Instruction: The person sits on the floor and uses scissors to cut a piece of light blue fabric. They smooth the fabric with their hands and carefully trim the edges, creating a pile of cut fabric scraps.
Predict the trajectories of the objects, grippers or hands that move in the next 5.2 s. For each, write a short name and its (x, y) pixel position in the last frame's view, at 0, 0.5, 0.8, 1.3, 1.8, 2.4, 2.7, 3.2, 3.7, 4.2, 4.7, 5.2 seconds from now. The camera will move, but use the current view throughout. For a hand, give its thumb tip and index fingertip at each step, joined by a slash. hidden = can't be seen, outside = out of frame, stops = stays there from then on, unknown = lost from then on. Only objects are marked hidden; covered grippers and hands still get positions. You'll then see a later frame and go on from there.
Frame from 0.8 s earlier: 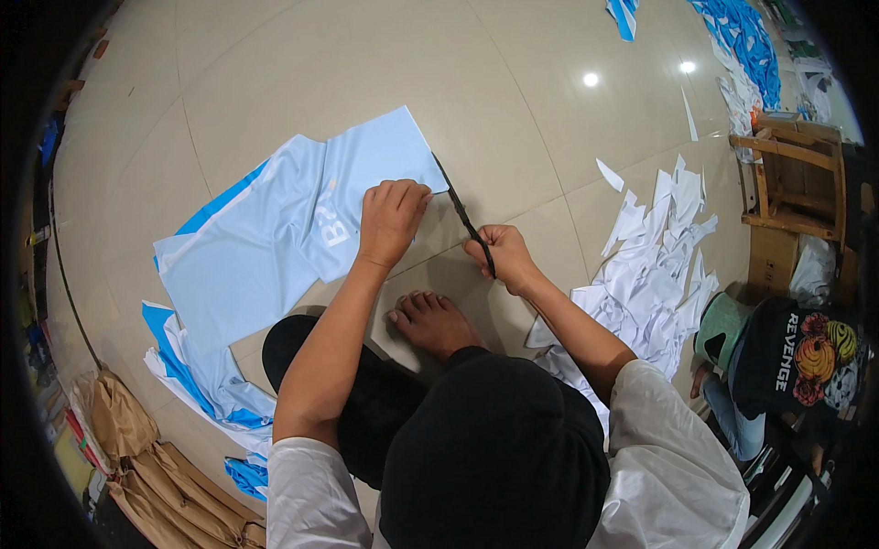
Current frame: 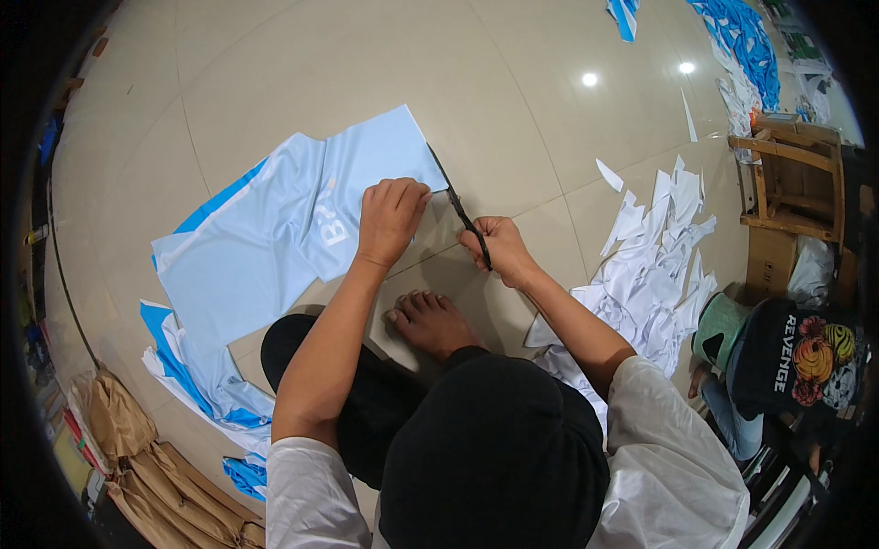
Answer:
black scissors: (459, 207) (456, 205) (453, 201) (453, 200) (451, 195) (447, 193) (447, 191) (448, 191) (446, 186) (444, 179) stops
right hand: (459, 237)/(472, 246) (457, 234)/(470, 244) (454, 230)/(466, 239) (454, 231)/(466, 241) (450, 224)/(461, 234) (448, 222)/(461, 232) (443, 219)/(458, 228) (446, 218)/(460, 229) (441, 212)/(457, 222) (438, 205)/(450, 216) stops

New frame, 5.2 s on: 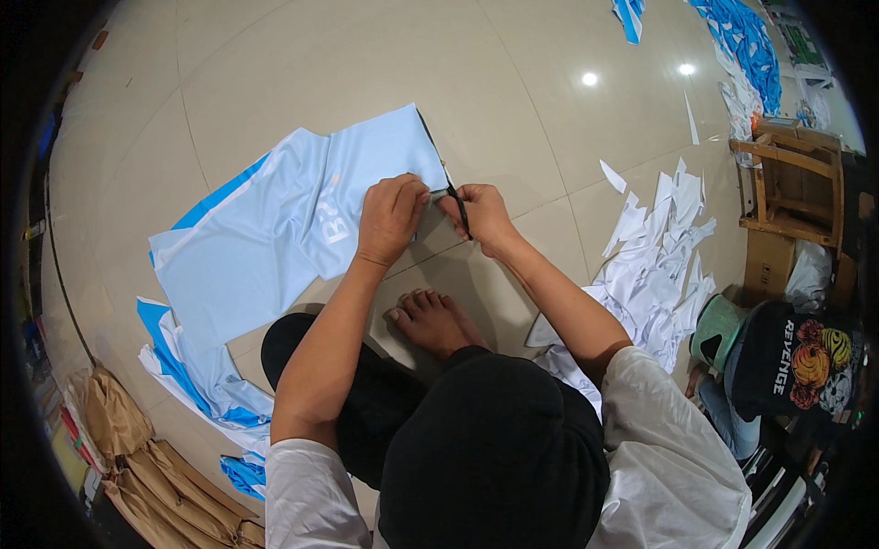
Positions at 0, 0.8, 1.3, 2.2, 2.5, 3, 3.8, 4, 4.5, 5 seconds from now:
black scissors: (446, 176) (445, 171) (443, 165) (564, 208) (598, 226) (479, 219) (457, 214) (457, 212) (457, 212) (492, 224)
thin white fabric strip: hidden hidden hidden (531, 158) (582, 172) stops
left hand: (425, 197)/(423, 187) (423, 198)/(422, 188) (424, 197)/(422, 188) (410, 185)/(393, 137) (404, 177)/(369, 135) (423, 183)/(416, 162) (421, 176)/(418, 170) unknown
right hand: (438, 201)/(450, 212) (436, 194)/(451, 206) (437, 190)/(452, 199) (551, 231)/(558, 245) (581, 237)/(584, 255) (477, 248)/(491, 263) (452, 245)/(463, 258) (451, 245)/(461, 256) (452, 245)/(462, 256) (489, 253)/(497, 268)

